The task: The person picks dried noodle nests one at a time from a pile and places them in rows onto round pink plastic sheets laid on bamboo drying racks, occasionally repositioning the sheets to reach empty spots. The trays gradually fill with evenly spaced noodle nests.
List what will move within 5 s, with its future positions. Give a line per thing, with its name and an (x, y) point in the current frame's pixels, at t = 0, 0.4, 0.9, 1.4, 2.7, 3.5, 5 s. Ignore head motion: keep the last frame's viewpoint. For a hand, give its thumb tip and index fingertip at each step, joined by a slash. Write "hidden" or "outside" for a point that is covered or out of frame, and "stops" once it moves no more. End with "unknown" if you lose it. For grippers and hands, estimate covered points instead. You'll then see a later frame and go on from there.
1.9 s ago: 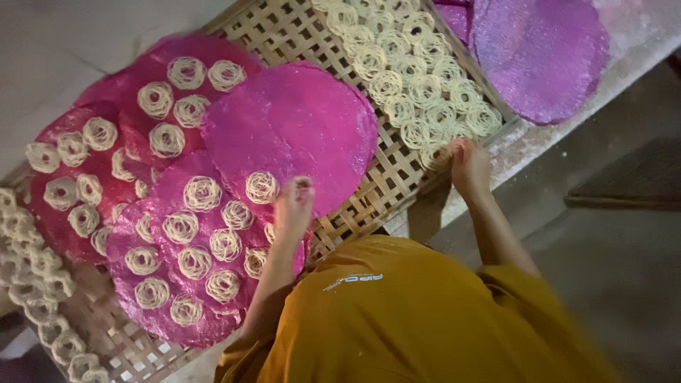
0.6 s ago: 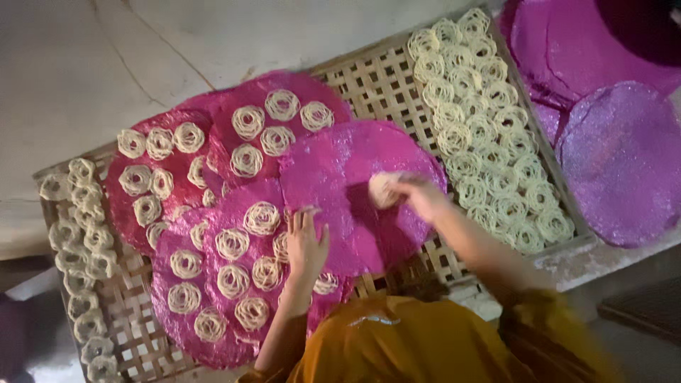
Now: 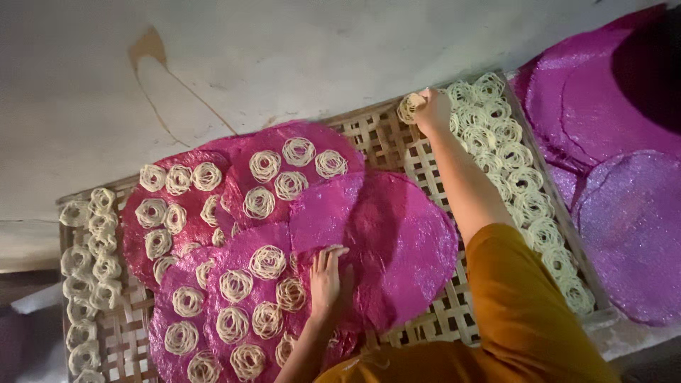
round pink plastic sheet: (372, 250) (372, 250) (376, 244) (401, 242) (658, 248) (661, 258) (661, 258)
dried noodle nest: hidden hidden hidden hidden (383, 291) (402, 285) (418, 128)
dried noodle nest: hidden hidden hidden (331, 212) (331, 212) (331, 212) (378, 185)
left hand: (347, 267)/(343, 251) (315, 257)/(297, 240) (323, 252)/(319, 244) (322, 245)/(295, 221) (303, 255)/(312, 233) (397, 280)/(391, 260) (382, 195)/(374, 191)
right hand: (415, 99)/(416, 90) (401, 126)/(412, 112) (340, 248)/(341, 238) (416, 212)/(414, 218) outside (405, 287)/(402, 276) (383, 183)/(380, 188)

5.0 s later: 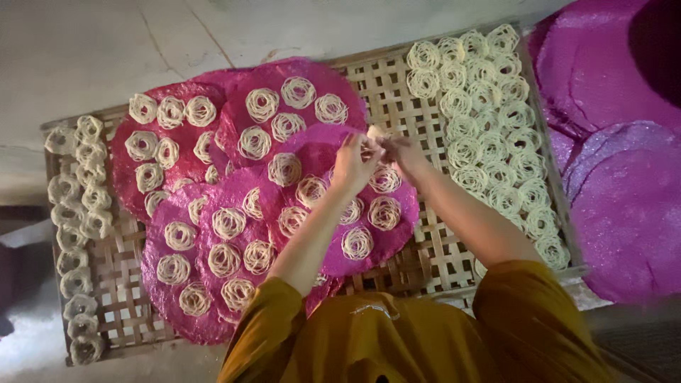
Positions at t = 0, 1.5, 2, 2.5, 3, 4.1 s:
dried noodle nest: (377, 136) (426, 107) stops
dried noodle nest: hidden (393, 160) (381, 171) (379, 166) (395, 153) (424, 130)
left hand: (379, 150)/(372, 146) (386, 171)/(381, 152) (368, 156)/(365, 146) (364, 167)/(360, 149) (381, 158)/(381, 157) (377, 177)/(375, 163)
right hand: (381, 139)/(378, 145) (419, 146)/(406, 151) (397, 159)/(392, 150) (376, 163)/(381, 155) (408, 150)/(403, 141) (436, 118)/(435, 111)

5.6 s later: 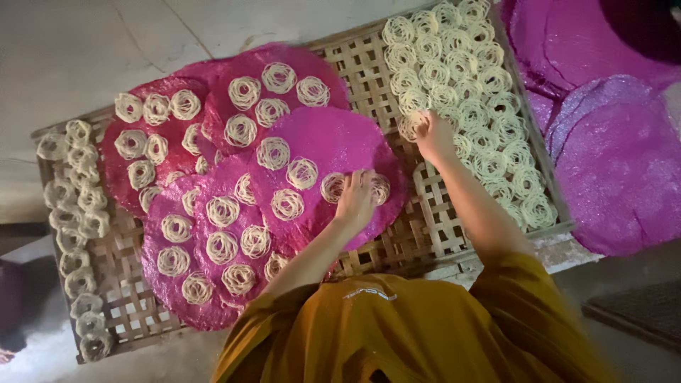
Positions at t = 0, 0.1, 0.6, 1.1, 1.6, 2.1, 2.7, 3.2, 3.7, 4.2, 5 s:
dried noodle nest: (377, 189) (377, 189) (377, 182) (421, 151) stops
dried noodle nest: (335, 188) (335, 188) (335, 188) (335, 188) (335, 188) (335, 188) (335, 188) (383, 188) (420, 179) (429, 174) (432, 174)
dried noodle nest: (350, 223) (350, 223) (350, 223) (350, 223) (350, 223) (350, 223) (343, 219) (349, 220) (347, 219) (345, 222) (435, 197)
left hand: (372, 194)/(366, 169) (368, 188)/(360, 171) (384, 189)/(380, 181) (365, 187)/(356, 167) (327, 177)/(322, 163) (336, 188)/(331, 181) (373, 211)/(373, 193) (350, 210)/(342, 194) (338, 219)/(333, 205) (339, 221)/(330, 207) (307, 183)/(290, 165)
right hand: (418, 124)/(423, 112) (419, 125)/(426, 108) (412, 168)/(410, 168) (423, 153)/(425, 145) (427, 153)/(435, 131) (379, 207)/(380, 201) (407, 173)/(401, 175) (375, 190)/(376, 186) (425, 169)/(427, 157) (433, 167)/(442, 150) (439, 191)/(437, 180)

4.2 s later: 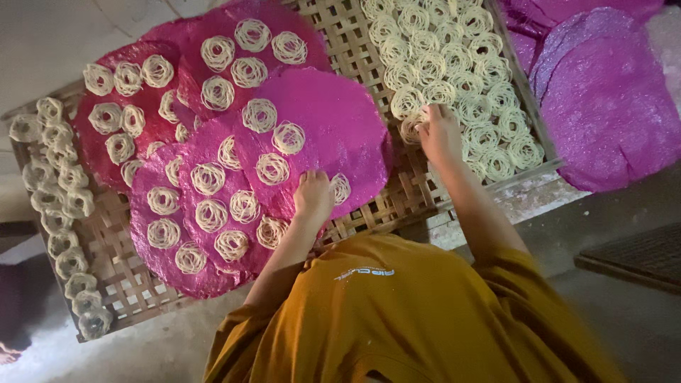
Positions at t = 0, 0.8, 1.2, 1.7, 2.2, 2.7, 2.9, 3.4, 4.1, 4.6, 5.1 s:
round pink plastic sheet: (313, 144) (313, 144) (313, 144) (313, 144) (313, 144) (313, 144) (313, 144) (334, 148) (314, 153) (315, 150) (334, 153)
dried noodle nest: (336, 189) (424, 155) stops
dried noodle nest: (272, 168) (274, 167) (274, 167) (278, 168) (359, 190) (440, 167) (426, 152) (435, 171) stops
dried noodle nest: (259, 115) (259, 115) (259, 115) (259, 115) (259, 115) (259, 115) (259, 115) (338, 136) (449, 166) (450, 188) (445, 192)
dried noodle nest: (288, 137) (288, 137) (288, 137) (288, 137) (288, 137) (288, 137) (288, 137) (288, 137) (288, 137) (288, 137) (329, 131)
left hand: (330, 190)/(320, 177) (294, 152)/(275, 136) (270, 163)/(256, 157) (273, 161)/(265, 162) (341, 209)/(328, 187) (306, 176)/(300, 161) (275, 149)/(253, 133) (286, 129)/(289, 126) (242, 143)/(237, 136) (250, 143)/(251, 142) (303, 140)/(305, 133)
right hand: (419, 126)/(428, 106) (427, 149)/(424, 139) (431, 147)/(437, 131) (350, 185)/(348, 176) (368, 189)/(360, 191) (447, 166)/(458, 155) (417, 160)/(430, 146) (293, 131)/(303, 117) (452, 165)/(454, 162) (465, 182)/(477, 176) (322, 151)/(326, 140)

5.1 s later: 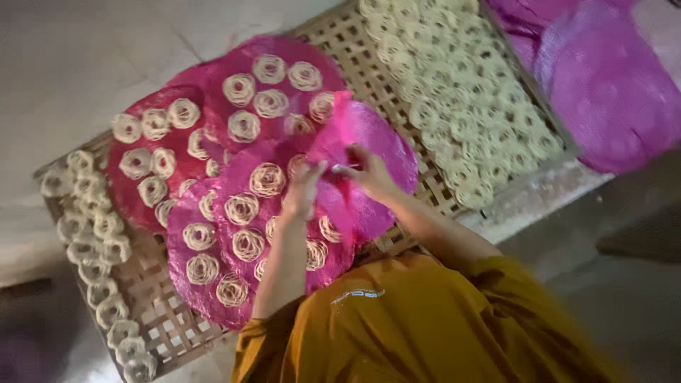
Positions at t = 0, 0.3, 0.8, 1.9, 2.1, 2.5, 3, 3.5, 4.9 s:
round pink plastic sheet: (360, 168) (349, 160) (334, 144) (325, 147) (325, 143) (399, 148) (628, 40) (607, 84) (535, 159)
round pink plastic sheet: (285, 218) (285, 218) (285, 218) (285, 218) (285, 218) (285, 218) (285, 218) (285, 218) (299, 204)
dried noodle nest: (354, 150) (372, 140) (348, 140) (350, 25) (351, 15) stops
left hand: (321, 161)/(320, 154) (304, 160)/(300, 150) (305, 156)/(299, 149) (267, 178)/(258, 176) (277, 174)/(263, 172) (337, 153)/(349, 138) (294, 195)/(298, 184) (317, 203)/(320, 196) (225, 193)/(225, 189)
right hand: (341, 169)/(343, 158) (370, 142)/(368, 142) (353, 154)/(349, 158) (355, 29)/outside (335, 88)/(338, 80) (397, 126)/(388, 117) (639, 87)/(656, 72) (597, 131)/(640, 140) (342, 147)/(345, 140)

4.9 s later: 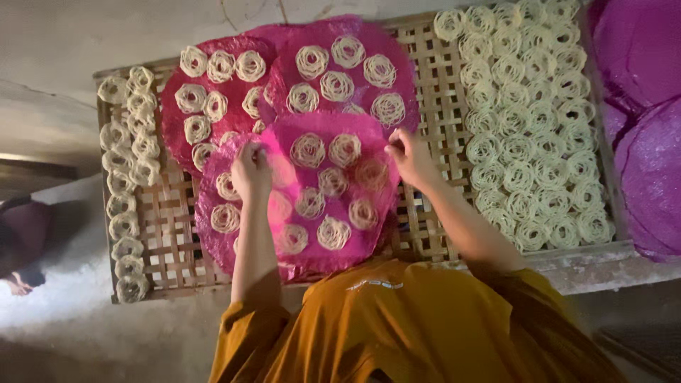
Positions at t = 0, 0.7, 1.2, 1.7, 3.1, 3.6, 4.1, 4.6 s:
round pink plastic sheet: (328, 191) (324, 189) (325, 187) (313, 192) (237, 212) stops
round dark pink plastic sheet: (338, 85) (338, 85) (338, 85) (338, 85) (351, 88) (353, 167) stops
dried noodle nest: (347, 51) (347, 51) (347, 51) (347, 51) (380, 67) (370, 116) (365, 119) (380, 101)
left hand: (260, 153)/(261, 149) (251, 189)/(234, 184) (273, 205)/(263, 196) (224, 199)/(226, 187) (289, 73)/(290, 68) (301, 214)/(303, 215) (324, 131)/(311, 126) (320, 125)/(311, 125)
right hand: (386, 150)/(391, 144) (390, 159)/(402, 167) (382, 161)/(376, 158) (402, 136)/(396, 129) (410, 82)/(405, 78) (390, 145)/(393, 133) (364, 128)/(372, 129) (383, 92)/(386, 91)

